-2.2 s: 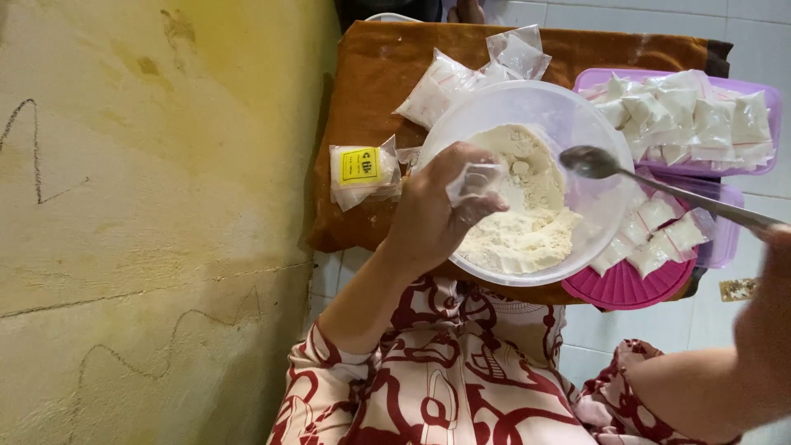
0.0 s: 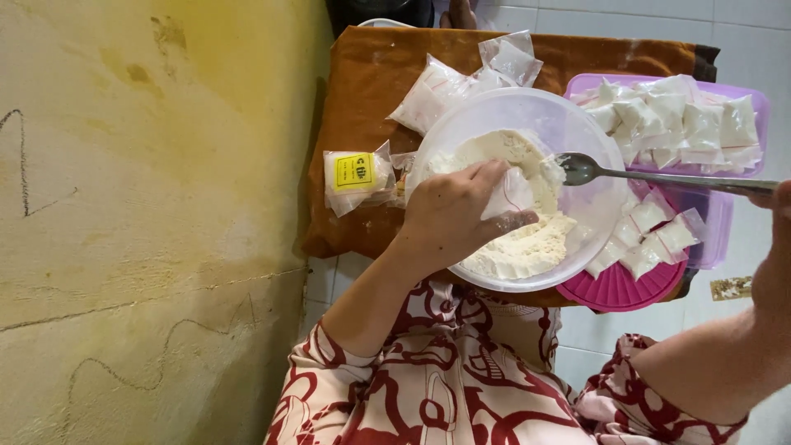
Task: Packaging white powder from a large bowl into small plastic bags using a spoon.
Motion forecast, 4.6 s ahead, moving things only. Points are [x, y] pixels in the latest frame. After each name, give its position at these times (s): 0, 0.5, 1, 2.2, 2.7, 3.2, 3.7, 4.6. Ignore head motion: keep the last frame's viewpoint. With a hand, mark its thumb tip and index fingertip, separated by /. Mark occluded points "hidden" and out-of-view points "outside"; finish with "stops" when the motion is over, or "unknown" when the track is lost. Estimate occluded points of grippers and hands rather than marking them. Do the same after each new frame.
long metal spoon: [674, 179] [595, 224] [675, 186] [576, 188] [610, 185] [670, 193] [592, 235] [652, 201]
small clear zip bag: [508, 195] [507, 195] [489, 172] [489, 184] [500, 189] [511, 199] [512, 200] [502, 193]
left hand: [531, 219]/[498, 164] [535, 220]/[501, 169] [505, 179]/[501, 152] [523, 233]/[501, 155] [529, 229]/[502, 163] [536, 230]/[502, 171] [537, 232]/[502, 171] [531, 221]/[505, 172]
right hand: [787, 192]/[761, 190] [678, 258]/[676, 262] [752, 221]/[759, 226] [615, 179]/[623, 173] [676, 179]/[690, 175] outside/[770, 209] [654, 271]/[670, 276] [750, 216]/[754, 216]

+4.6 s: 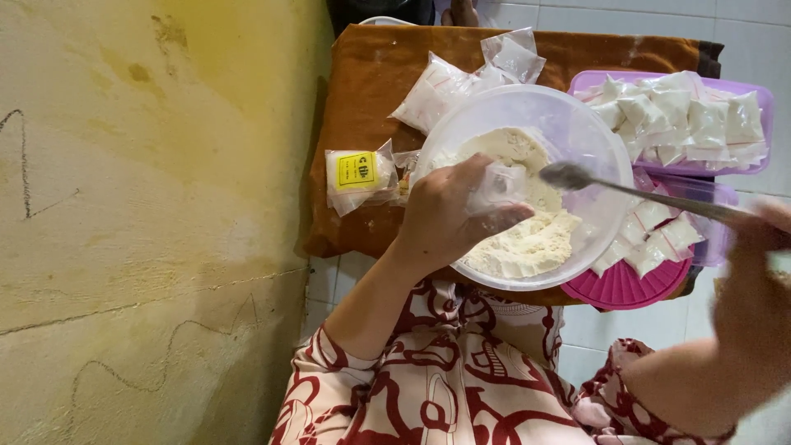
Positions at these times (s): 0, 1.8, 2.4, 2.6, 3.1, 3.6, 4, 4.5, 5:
long metal spoon: [649, 197] [678, 183] [591, 223] [599, 225] [585, 174] [558, 163] [560, 170] [617, 167] [675, 178]
small clear zip bag: [498, 189] [512, 196] [502, 195] [503, 193] [489, 175] [491, 175] [490, 176] [504, 183] [515, 189]
left hand: [528, 217]/[501, 168] [538, 223]/[503, 169] [537, 224]/[502, 167] [534, 219]/[505, 172] [513, 201]/[489, 151] [526, 213]/[493, 146] [524, 214]/[494, 146] [530, 213]/[504, 156] [539, 216]/[499, 168]
right hand: [747, 210]/[751, 210] outside/[773, 190] [676, 269]/[688, 273] [684, 288]/[691, 283] [636, 166]/[647, 162] [589, 158]/[594, 149] [593, 163]/[600, 150] [686, 159]/[705, 156] outside/[770, 193]

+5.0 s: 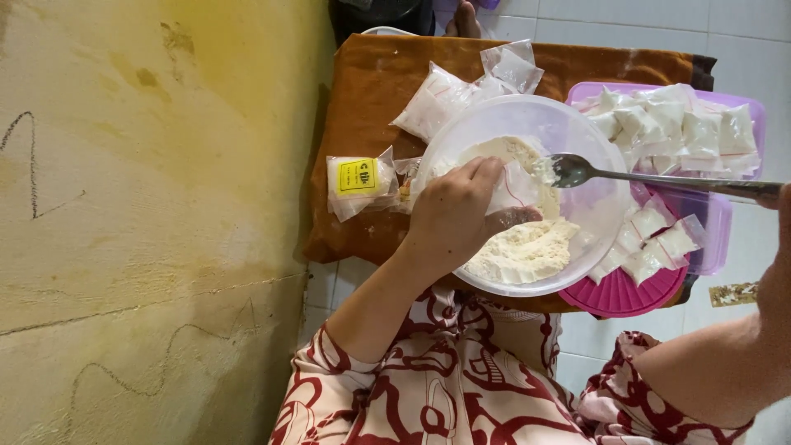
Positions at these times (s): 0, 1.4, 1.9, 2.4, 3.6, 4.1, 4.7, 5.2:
long metal spoon: [667, 180] [636, 198] [557, 164] [555, 170] hidden [597, 230] [633, 205] [574, 185]
small clear zip bag: [513, 189] [497, 184] [492, 181] [489, 187] [515, 195] [508, 192] [502, 192] [492, 191]
left hand: [537, 216]/[497, 170] [515, 201]/[497, 153] [514, 202]/[492, 157] [524, 231]/[488, 157] [538, 213]/[504, 169] [535, 219]/[502, 171] [528, 224]/[500, 157] [527, 218]/[494, 168]
right hand: outside/[759, 196] [729, 237]/[731, 229] [592, 155]/[593, 155] [588, 160]/[590, 155] unknown

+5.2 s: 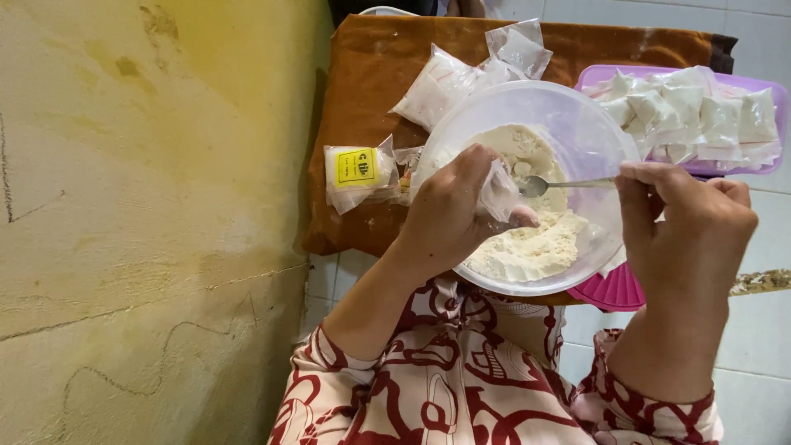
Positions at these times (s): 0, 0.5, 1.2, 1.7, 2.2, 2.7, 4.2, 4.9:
long metal spoon: [585, 184] [580, 184] [683, 177] [658, 204] [610, 235] [665, 210] [609, 193] [609, 217]
small clear zip bag: [498, 193] [504, 192] [518, 201] [520, 203] [509, 203] [507, 196] [511, 193] [528, 200]
left hand: [536, 223]/[501, 168] [541, 230]/[498, 152] [543, 223]/[511, 176] [552, 229]/[511, 173] [544, 223]/[512, 178] [540, 235]/[502, 168] [535, 215]/[509, 165] [544, 218]/[518, 176]
right hand: [627, 172]/[630, 169] [622, 173]/[628, 165] outside/[767, 175] outside/[766, 212] [696, 325]/[700, 305] [756, 223]/[753, 225] [667, 172]/[677, 173] unknown

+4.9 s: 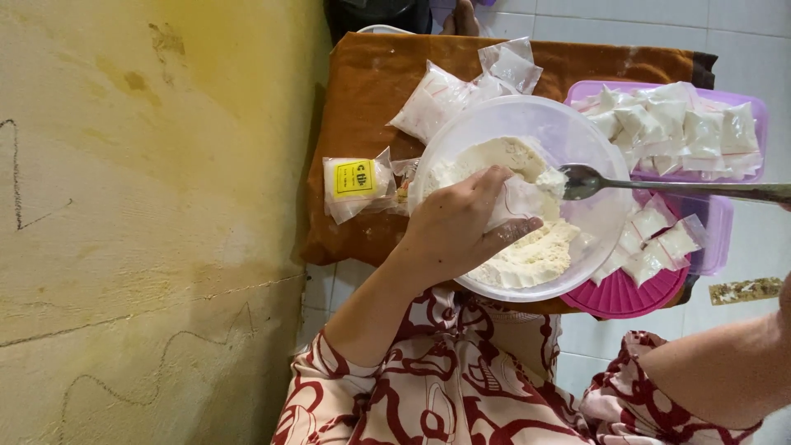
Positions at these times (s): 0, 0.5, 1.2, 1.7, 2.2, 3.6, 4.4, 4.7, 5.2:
long metal spoon: [598, 219] [598, 236] [621, 203] [565, 179] [560, 184] [677, 182] [609, 239] [676, 200] [552, 166]
small clear zip bag: [517, 203] [510, 204] [495, 191] [479, 183] [480, 190] [512, 200] [500, 202] [491, 188] [462, 179]
left hand: [532, 220]/[507, 180] [534, 223]/[503, 175] [511, 207]/[510, 172] [506, 212]/[496, 163] [511, 226]/[497, 162] [528, 217]/[503, 171] [526, 222]/[501, 181] [502, 195]/[504, 176] [501, 203]/[472, 157]

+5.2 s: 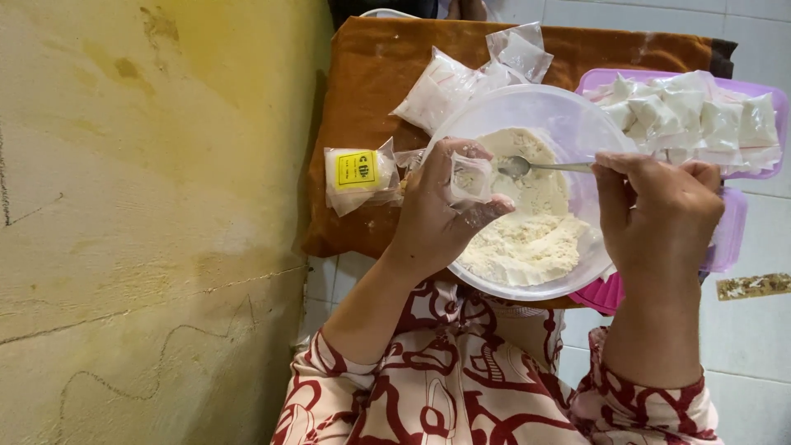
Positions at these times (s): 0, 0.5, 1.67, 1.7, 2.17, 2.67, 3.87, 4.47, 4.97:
long metal spoon: [562, 167] [554, 172] [681, 194] [673, 196] [603, 241] [667, 205] [583, 196] [608, 193] hidden
small clear zip bag: [471, 179] [476, 181] [519, 202] [519, 202] [511, 203] [500, 189] [499, 196] [511, 203] [519, 206]
left hand: [511, 206]/[482, 157] [516, 211]/[485, 158] [539, 229]/[504, 172] [539, 230]/[503, 174] [538, 232]/[505, 180] [517, 203]/[513, 172] [533, 229]/[510, 171] [538, 233]/[517, 169] [536, 227]/[511, 181]
right hand: [603, 158]/[602, 159] [584, 162]/[586, 158] outside outside [687, 314]/[693, 303] [772, 279]/[773, 253] [627, 184]/[632, 180] [684, 176]/[692, 174] unknown

